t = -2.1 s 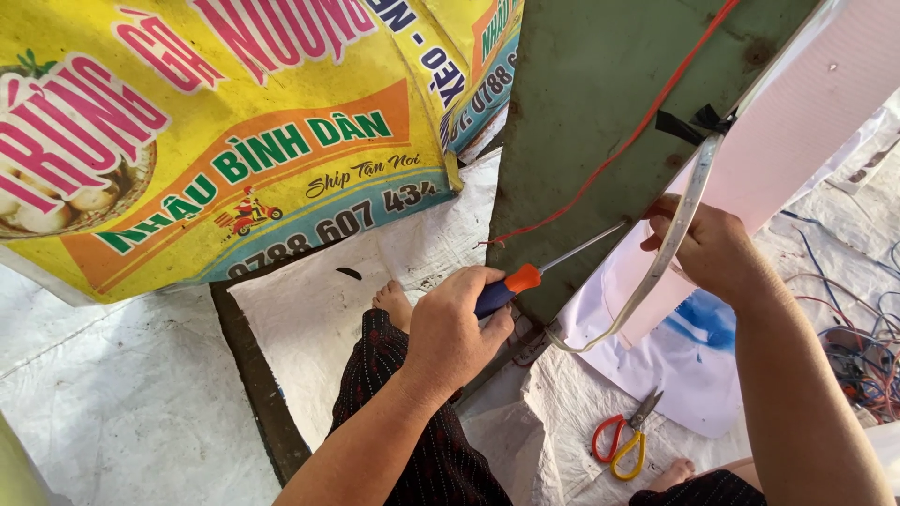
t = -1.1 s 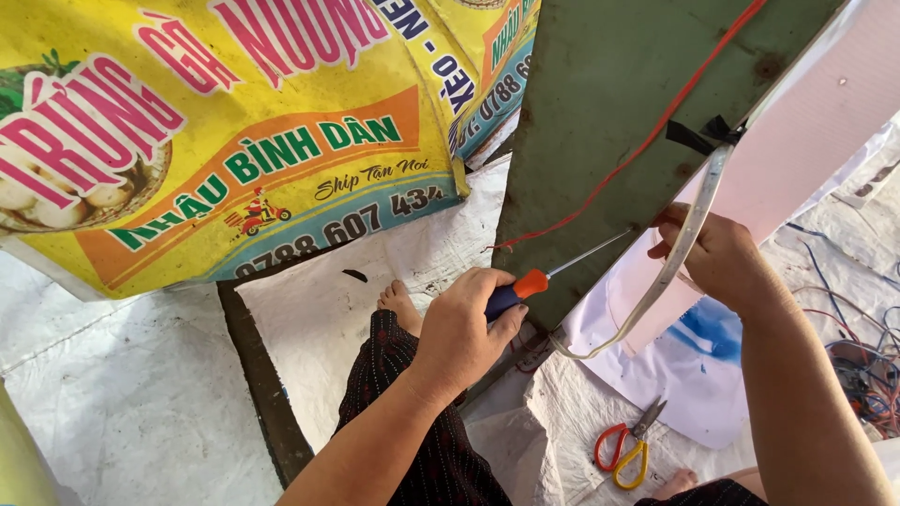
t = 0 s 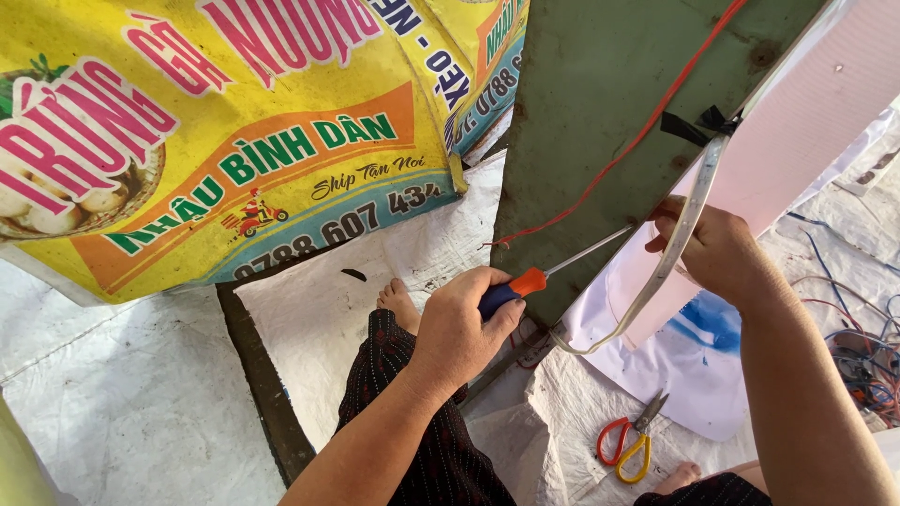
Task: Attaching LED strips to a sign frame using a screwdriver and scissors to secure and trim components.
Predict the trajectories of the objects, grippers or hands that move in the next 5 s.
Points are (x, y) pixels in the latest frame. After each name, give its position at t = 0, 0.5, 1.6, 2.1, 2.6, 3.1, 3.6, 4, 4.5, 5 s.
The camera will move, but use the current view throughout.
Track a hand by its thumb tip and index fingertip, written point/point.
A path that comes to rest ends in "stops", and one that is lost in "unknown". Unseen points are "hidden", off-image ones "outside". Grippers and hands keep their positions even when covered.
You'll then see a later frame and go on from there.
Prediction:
left hand: (516, 307)/(505, 289) (514, 305)/(505, 288) (504, 290)/(517, 301) (519, 312)/(512, 292) (506, 287)/(517, 301) (506, 293)/(530, 311) (521, 308)/(528, 285) (519, 314)/(512, 288) stops

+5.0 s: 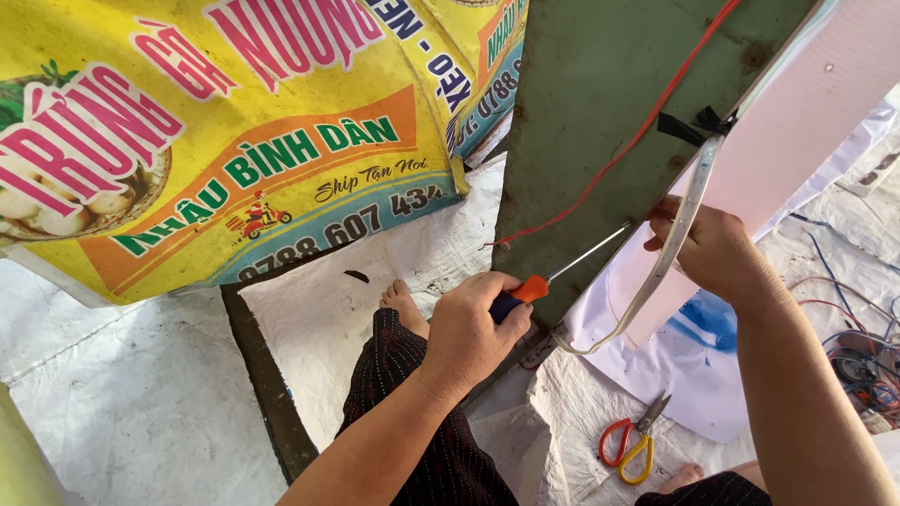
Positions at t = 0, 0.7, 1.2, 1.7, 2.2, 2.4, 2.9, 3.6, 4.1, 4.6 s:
left hand: (522, 311)/(512, 290) (523, 309)/(514, 294) (527, 308)/(519, 298) (523, 306)/(516, 296) (523, 305)/(515, 299) (521, 305)/(515, 297) (522, 311)/(521, 288) (529, 307)/(525, 284) (519, 290)/(520, 298) (526, 295)/(523, 318)

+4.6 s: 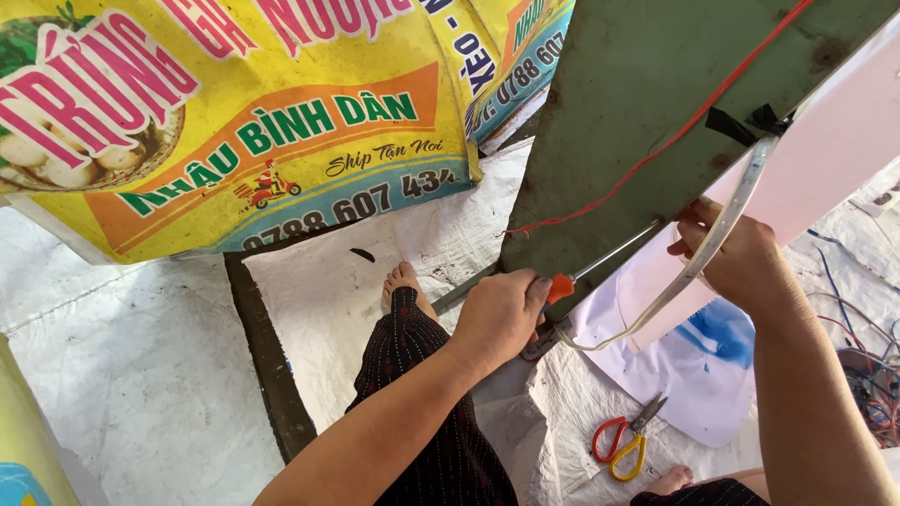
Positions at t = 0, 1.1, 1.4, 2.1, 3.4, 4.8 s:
orange and blue screwdriver: (564, 285) (562, 280) (560, 278) (561, 282) (519, 320) (519, 323)
left hand: (544, 286)/(539, 309) (557, 315)/(540, 278) (547, 299)/(535, 281) (560, 305)/(540, 281) (520, 330)/(505, 330) (521, 331)/(508, 331)
right hand: (683, 224)/(679, 218) (680, 217)/(678, 213) (680, 216)/(685, 207) (679, 219)/(682, 209) (617, 298)/(607, 272) (616, 292)/(606, 268)

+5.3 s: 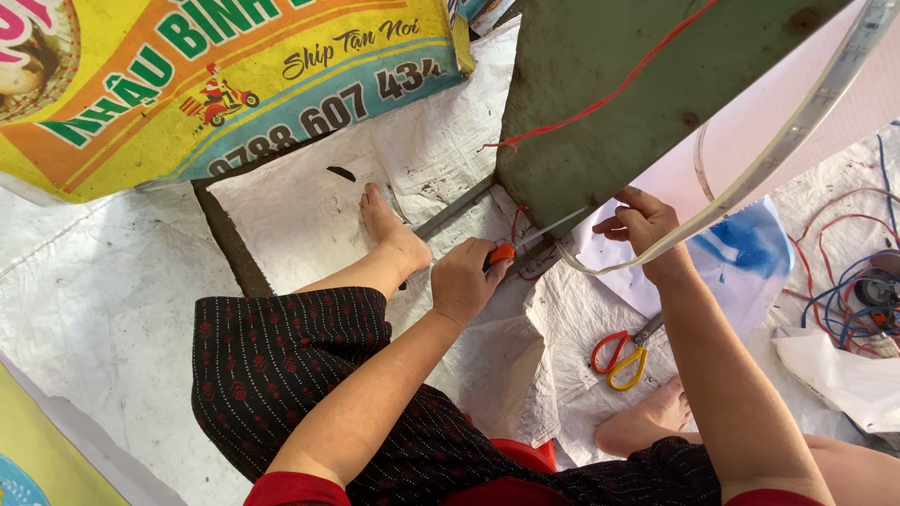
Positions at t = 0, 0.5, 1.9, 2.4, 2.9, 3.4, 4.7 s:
left hand: (509, 261)/(492, 252) (506, 258)/(493, 249) (503, 265)/(492, 251) (507, 248)/(508, 253) (510, 264)/(497, 250) (504, 244)/(514, 267) (509, 261)/(506, 255)

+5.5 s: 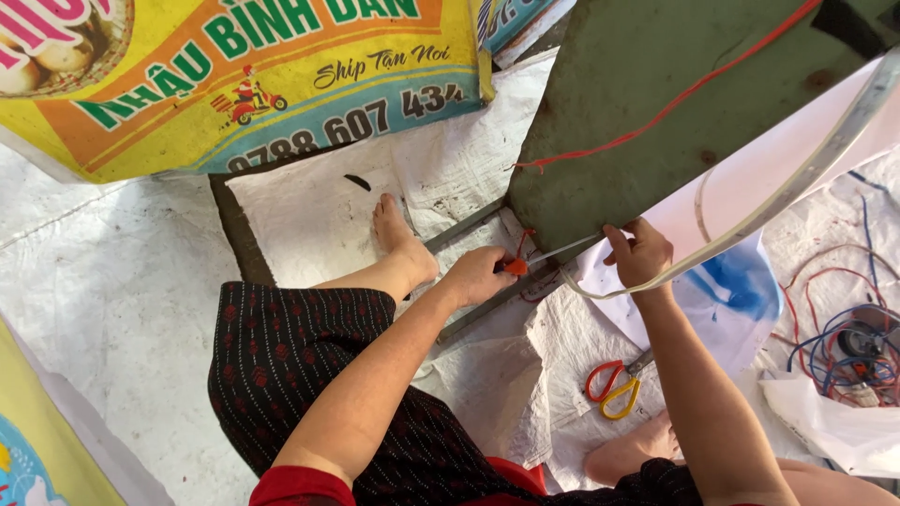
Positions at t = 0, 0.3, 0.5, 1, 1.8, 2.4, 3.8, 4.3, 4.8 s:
orange and blue screwdriver: (523, 266) (520, 262) (519, 259) (505, 233) (483, 214) (489, 222) (479, 194) (479, 199) (469, 199)
left hand: (514, 277)/(509, 265) (513, 270)/(507, 262) (511, 266)/(505, 256) (504, 234)/(490, 242) (484, 218)/(483, 213) (492, 229)/(491, 218) (473, 199)/(463, 199) (481, 199)/(470, 215) (474, 206)/(462, 203)
right hand: (608, 227)/(609, 225) (605, 231)/(613, 227) (601, 228)/(612, 224) (628, 236)/(628, 222) (624, 337)/(622, 344) (545, 335)/(544, 320) (560, 331)/(557, 317) (562, 332)/(561, 317) (566, 336)/(565, 318)

